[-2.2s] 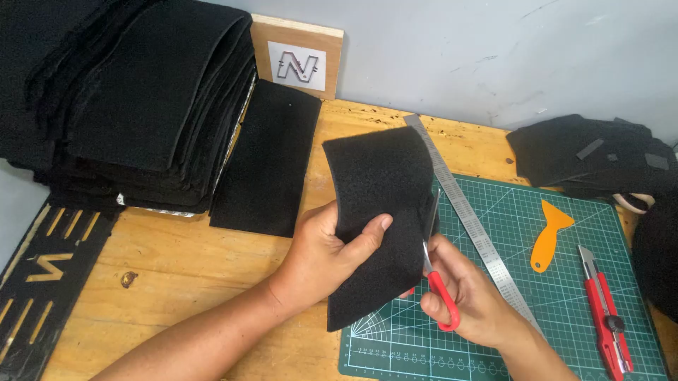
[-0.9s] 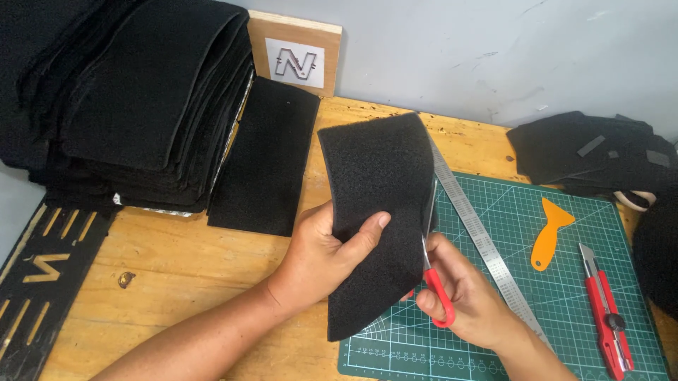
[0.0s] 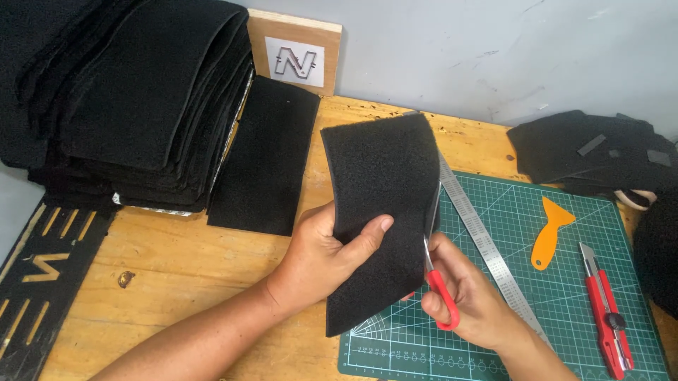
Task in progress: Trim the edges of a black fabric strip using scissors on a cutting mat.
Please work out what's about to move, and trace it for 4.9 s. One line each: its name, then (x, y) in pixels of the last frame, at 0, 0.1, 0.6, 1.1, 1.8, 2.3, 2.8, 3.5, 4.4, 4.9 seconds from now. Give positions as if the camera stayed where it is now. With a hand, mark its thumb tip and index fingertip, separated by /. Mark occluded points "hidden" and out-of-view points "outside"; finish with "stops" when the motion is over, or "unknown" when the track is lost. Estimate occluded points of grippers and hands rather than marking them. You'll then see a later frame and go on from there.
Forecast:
wide black fabric strip: (379, 218) (379, 218) (380, 219) (380, 220) (379, 221) (383, 222) (380, 221) (377, 214) (372, 223) (376, 238)
red-handled scissors: (429, 264) (429, 263) (430, 264) (430, 263) (429, 262) (432, 264) (432, 262) (458, 231) (493, 230) (499, 242)
left hand: (384, 224)/(380, 217) (384, 223)/(380, 216) (384, 224)/(379, 219) (385, 224)/(380, 218) (385, 223)/(381, 219) (387, 228)/(381, 224) (385, 225)/(382, 221) (380, 219)/(378, 209) (368, 215)/(372, 198) (368, 205)/(377, 201)
right hand: (428, 299)/(409, 266) (424, 299)/(411, 266) (426, 299)/(416, 270) (426, 299)/(413, 267) (424, 297)/(411, 266) (430, 298)/(413, 264) (427, 295)/(415, 268) (446, 267)/(435, 230) (473, 254)/(503, 245) (481, 265)/(512, 259)

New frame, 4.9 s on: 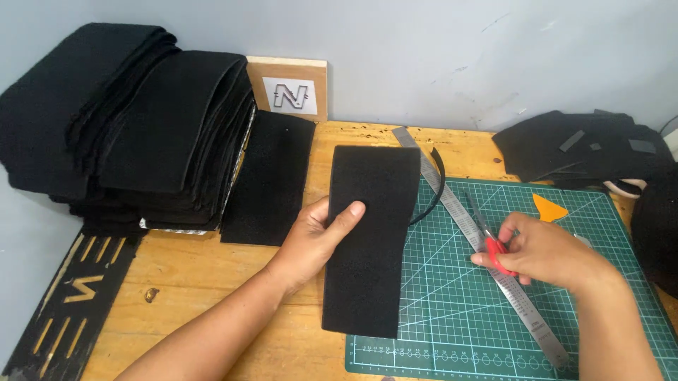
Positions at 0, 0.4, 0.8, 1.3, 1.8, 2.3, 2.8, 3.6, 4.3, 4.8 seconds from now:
wide black fabric strip: (368, 239) (363, 245) (359, 244) (353, 242) (362, 245) (375, 264) (378, 282) (372, 280) (368, 282) (374, 285)
red-handled scissors: (488, 237) (492, 221) (433, 219) (495, 223) outside (475, 188) (446, 206) (437, 221) (422, 234) (418, 236)
thin black fabric offcut: (439, 193) (439, 193) (439, 193) (466, 231) outside hidden hidden hidden hidden hidden
left hand: (357, 209)/(367, 206) (360, 210)/(367, 190) (362, 207)/(364, 187) (353, 207)/(361, 187) (359, 209)/(365, 190) (383, 210)/(378, 186) (414, 208)/(410, 214) (387, 203)/(378, 195) (388, 208)/(373, 210) (391, 212)/(375, 214)
right hand: (473, 260)/(503, 252) (470, 237)/(494, 234) (418, 248)/(431, 224) (471, 250)/(498, 239) (598, 364)/(640, 352) (443, 210)/(457, 179) (416, 232)/(433, 200) (419, 263)/(420, 225) (410, 275)/(411, 240) (405, 276)/(407, 240)

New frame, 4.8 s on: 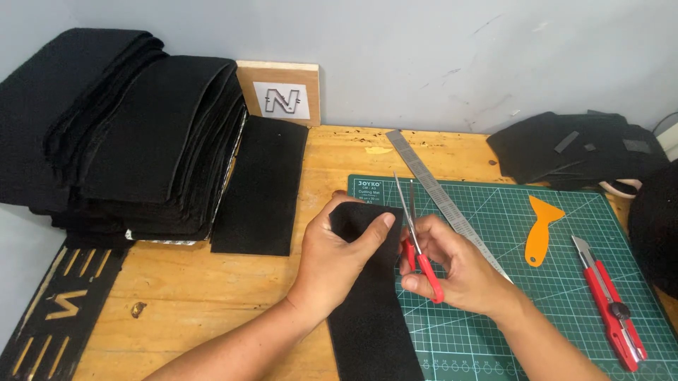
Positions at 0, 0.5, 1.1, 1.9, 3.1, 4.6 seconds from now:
wide black fabric strip: (370, 294) (373, 293) (373, 293) (365, 295) (357, 302) (361, 305)
left hand: (386, 217)/(369, 220) (389, 218)/(374, 220) (392, 223)/(377, 220) (391, 229)/(391, 206) (392, 231)/(396, 224) (392, 231)/(392, 222)
right hand: (402, 284)/(403, 246) (402, 286)/(404, 251) (405, 286)/(408, 252) (410, 275)/(419, 239) (405, 276)/(412, 243) (397, 296)/(405, 255)

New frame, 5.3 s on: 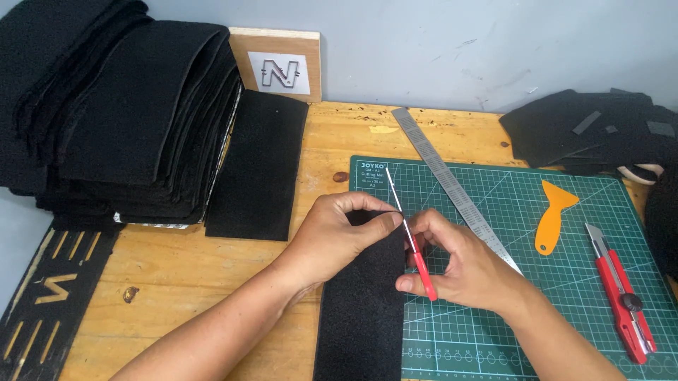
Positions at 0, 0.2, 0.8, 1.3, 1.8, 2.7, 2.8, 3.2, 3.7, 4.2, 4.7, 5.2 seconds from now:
red-handled scissors: (410, 237) (410, 238) (410, 236) (411, 236) (414, 237) (424, 234) (421, 235) stops

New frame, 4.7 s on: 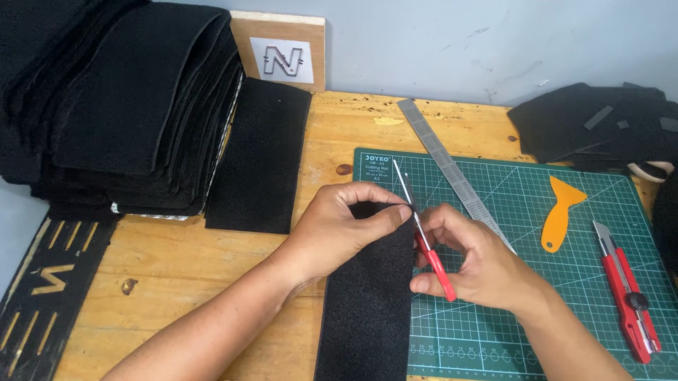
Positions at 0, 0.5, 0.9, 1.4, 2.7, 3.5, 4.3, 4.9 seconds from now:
wide black fabric strip: (369, 292) (369, 292) (368, 293) (367, 293) (359, 296) (346, 300) (345, 301) (362, 294)
red-handled scissors: (422, 233) (422, 232) (422, 232) (422, 233) (424, 236) (426, 244) (429, 248) (457, 211)
left hand: (407, 213)/(407, 202) (405, 213)/(407, 202) (404, 212)/(407, 202) (404, 212)/(406, 203) (405, 218)/(407, 206) (405, 227)/(406, 227) (406, 233)/(405, 232) (408, 220)/(401, 192)
right hand: (409, 290)/(421, 246) (410, 289)/(419, 245) (410, 290)/(420, 245) (408, 290)/(420, 244) (412, 296)/(421, 251) (422, 303)/(427, 259) (426, 304)/(440, 263) (426, 251)/(432, 216)

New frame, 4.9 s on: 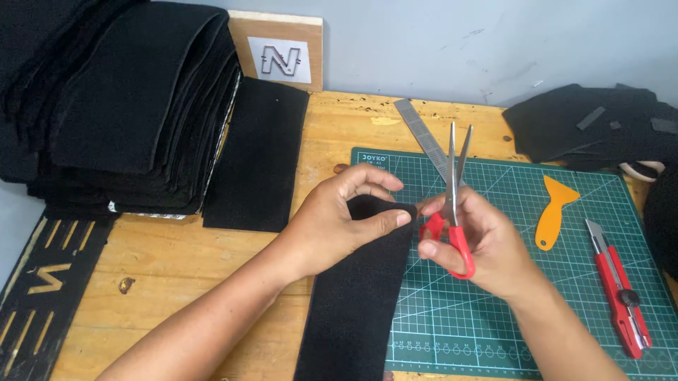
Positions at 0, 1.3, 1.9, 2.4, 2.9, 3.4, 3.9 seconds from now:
wide black fabric strip: (358, 291) (339, 274) (318, 265) (334, 275) stops
red-handled scissors: (452, 210) (460, 198) (432, 219) (422, 225) (428, 227) (424, 225) (422, 226)
left hand: (404, 218)/(397, 191) (383, 184)/(389, 179) (382, 193)/(385, 185) (396, 197)/(403, 188) (396, 208)/(401, 212) (391, 214)/(406, 212) (395, 214)/(409, 216)
right hand: (421, 250)/(428, 215) (428, 228)/(440, 204) (410, 253)/(414, 225) (401, 260)/(407, 233) (422, 259)/(420, 230) (422, 254)/(416, 222) (420, 252)/(417, 220)

